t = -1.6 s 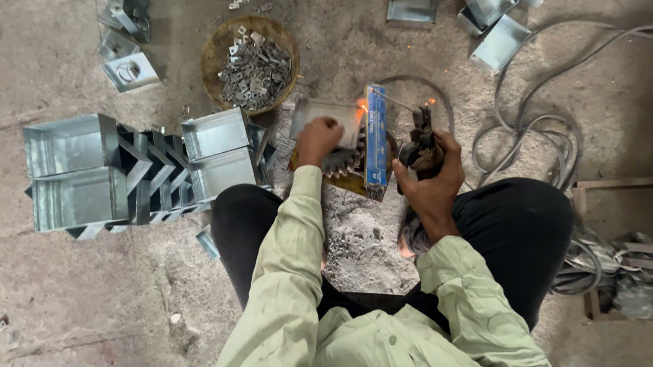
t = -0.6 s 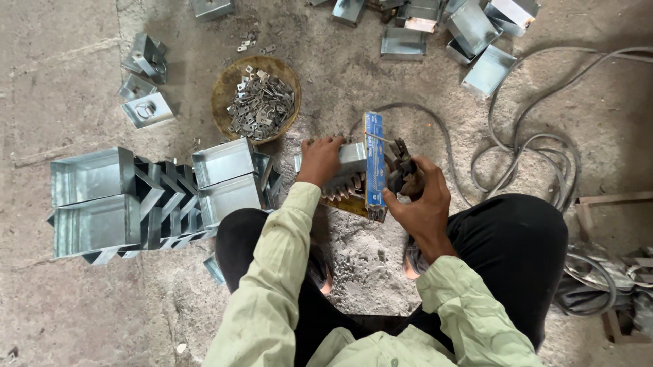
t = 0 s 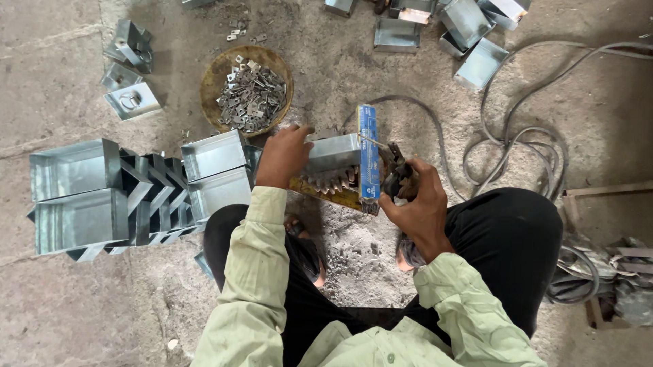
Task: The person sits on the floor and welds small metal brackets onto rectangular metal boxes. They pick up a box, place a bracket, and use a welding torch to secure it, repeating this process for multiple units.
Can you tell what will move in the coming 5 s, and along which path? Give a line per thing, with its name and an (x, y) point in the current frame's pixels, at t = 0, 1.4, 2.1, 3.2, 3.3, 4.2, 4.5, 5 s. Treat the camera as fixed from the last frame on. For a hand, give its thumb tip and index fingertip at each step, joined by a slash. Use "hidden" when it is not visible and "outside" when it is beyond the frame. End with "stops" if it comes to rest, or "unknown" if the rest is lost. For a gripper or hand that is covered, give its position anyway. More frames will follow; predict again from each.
welding electrode holder with rod: (398, 174) (395, 171) (410, 166) (398, 169) (397, 168) (459, 171) (447, 172) (398, 171)
rectangular galvanized metal box: (329, 154) (320, 153) (320, 153) (320, 153) (320, 153) (328, 152) (311, 112) (312, 132)
left hand: (313, 148)/(312, 132) (278, 115)/(275, 98) (265, 101)/(258, 84) (270, 107)/(265, 89) (270, 106)/(264, 90) (335, 158)/(333, 138) (316, 111)/(309, 105) (307, 132)/(308, 137)
right hand: (382, 193)/(410, 160) (379, 190)/(403, 156) (386, 184)/(413, 156) (381, 186)/(406, 154) (381, 185)/(404, 154) (478, 152)/(454, 155) (455, 160)/(447, 160) (377, 188)/(408, 157)

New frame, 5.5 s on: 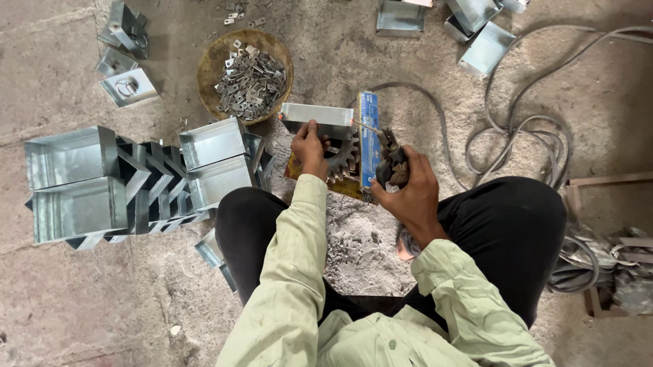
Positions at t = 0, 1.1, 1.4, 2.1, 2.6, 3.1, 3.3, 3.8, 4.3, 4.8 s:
welding electrode holder with rod: (392, 162) (390, 164) (390, 164) (408, 157) (396, 160) (392, 161) (393, 160) (394, 159) (427, 146) (431, 152)
rectangular galvanized metal box: (317, 119) (317, 120) (318, 121) (319, 120) (318, 120) (318, 120) (318, 120) (319, 119) (318, 121) (308, 80)
left hand: (312, 123)/(314, 122) (312, 121)/(315, 123) (312, 121)/(315, 123) (311, 121)/(314, 124) (306, 122)/(311, 125) (291, 127)/(303, 131) (290, 128)/(304, 129) (287, 130)/(302, 131) (311, 116)/(315, 118) (316, 79)/(319, 73)
right hand: (376, 182)/(402, 146) (375, 182)/(400, 147) (375, 183)/(400, 147) (388, 172)/(409, 151) (380, 179)/(408, 145) (378, 181)/(402, 144) (379, 181)/(402, 144) (380, 181)/(399, 148) (402, 164)/(433, 134) (407, 162)/(438, 139)

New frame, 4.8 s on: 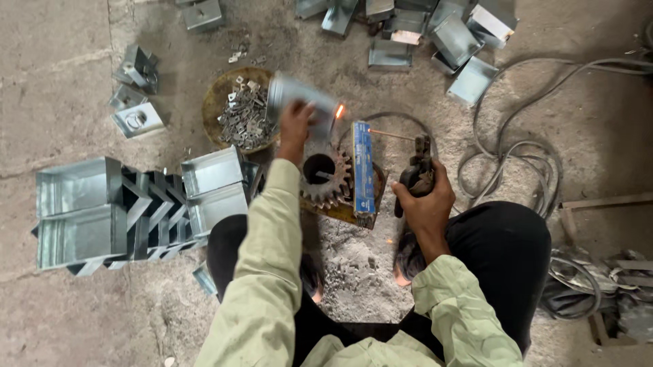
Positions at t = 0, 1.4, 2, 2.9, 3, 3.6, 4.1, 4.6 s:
welding electrode holder with rod: (417, 172) (404, 171) (417, 172) (405, 176) (404, 171) (420, 169) (414, 161) (389, 163)
rectangular galvanized metal box: hidden (255, 289) (231, 273) (262, 281) (258, 277) (149, 192) (329, 144) (324, 143)
left hand: (311, 105)/(314, 100) (272, 307)/(271, 295) (240, 281)/(237, 275) (283, 288)/(281, 284) (276, 284)/(278, 283) (174, 216)/(128, 212) (327, 156)/(334, 131) (315, 131)/(306, 101)
right hand: (395, 182)/(423, 160) (387, 188)/(410, 162) (395, 187)/(421, 163) (388, 190)/(410, 163) (387, 189)/(410, 162) (412, 155)/(426, 151) (394, 174)/(425, 153) (375, 181)/(398, 148)

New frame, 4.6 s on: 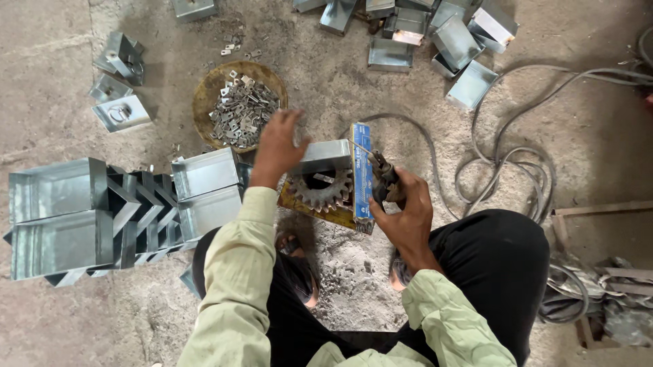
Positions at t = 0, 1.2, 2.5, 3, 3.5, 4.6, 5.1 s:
rectangular galvanized metal box: (319, 158) (311, 158) (318, 155) (301, 140) (308, 140) stops
left hand: (310, 142)/(300, 111) (260, 108)/(255, 94) (314, 164)/(311, 143) (302, 140)/(305, 140) (307, 142)/(312, 142) stops
right hand: (372, 199)/(397, 167) (369, 199)/(393, 168) (377, 193)/(411, 165) (370, 195)/(402, 165) (365, 198)/(391, 167) (366, 195)/(390, 164) (370, 193)/(393, 161)

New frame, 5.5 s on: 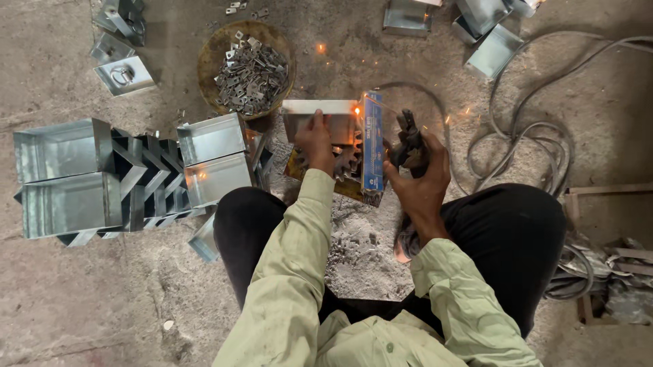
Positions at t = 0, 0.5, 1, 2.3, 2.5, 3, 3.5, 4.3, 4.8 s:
welding electrode holder with rod: (409, 143) (414, 146) (407, 145) (405, 145) (407, 147) (407, 146) (416, 143) (406, 147) (397, 149)
rectangular galvanized metal box: (321, 119) (322, 124) (333, 132) (334, 128) (334, 128) (334, 128) (334, 128) (319, 115) (319, 113)
left hand: (321, 111)/(326, 114) (330, 126)/(333, 122) (333, 119)/(334, 105) (309, 103)/(309, 88) (309, 103)/(310, 89) (308, 100)/(309, 85) (327, 111)/(317, 82) (320, 115)/(317, 115) (321, 115)/(325, 117)
right hand: (387, 162)/(423, 133) (390, 160)/(427, 130) (386, 164)/(419, 131) (386, 164)/(415, 131) (387, 163)/(416, 130) (390, 163)/(417, 130) (393, 160)/(430, 130) (386, 164)/(420, 130) (379, 166)/(410, 132)

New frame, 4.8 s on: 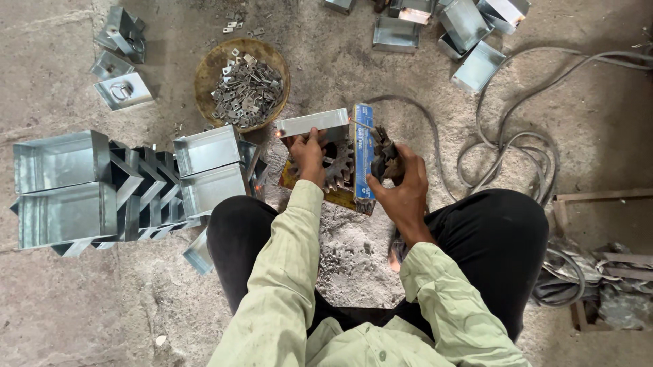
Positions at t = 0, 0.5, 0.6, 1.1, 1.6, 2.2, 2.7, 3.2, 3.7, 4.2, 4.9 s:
welding electrode holder with rod: (386, 159) (387, 154) (386, 154) (385, 155) (386, 156) (403, 152) (388, 156) (388, 153) (389, 152) (406, 151) (419, 153)
rectangular galvanized metal box: (312, 126) (313, 126) (314, 126) (314, 127) (315, 126) (315, 125) (316, 125) (316, 124) (315, 123) (313, 129) (410, 1)
left hand: (314, 128)/(318, 130) (316, 129)/(319, 137) (316, 128)/(318, 137) (316, 128)/(320, 140) (317, 129)/(320, 140) (317, 128)/(318, 138) (317, 128)/(320, 139) (319, 126)/(323, 137) (320, 128)/(323, 137) (312, 127)/(304, 124) (246, 127)/(242, 102)
right hand: (369, 176)/(397, 143) (370, 172)/(398, 142) (370, 173)/(398, 142) (369, 174)/(394, 141) (369, 174)/(396, 141) (383, 166)/(416, 141) (374, 175)/(399, 140) (375, 175)/(397, 139) (376, 172)/(396, 136) (384, 167)/(417, 135) (397, 166)/(431, 142)

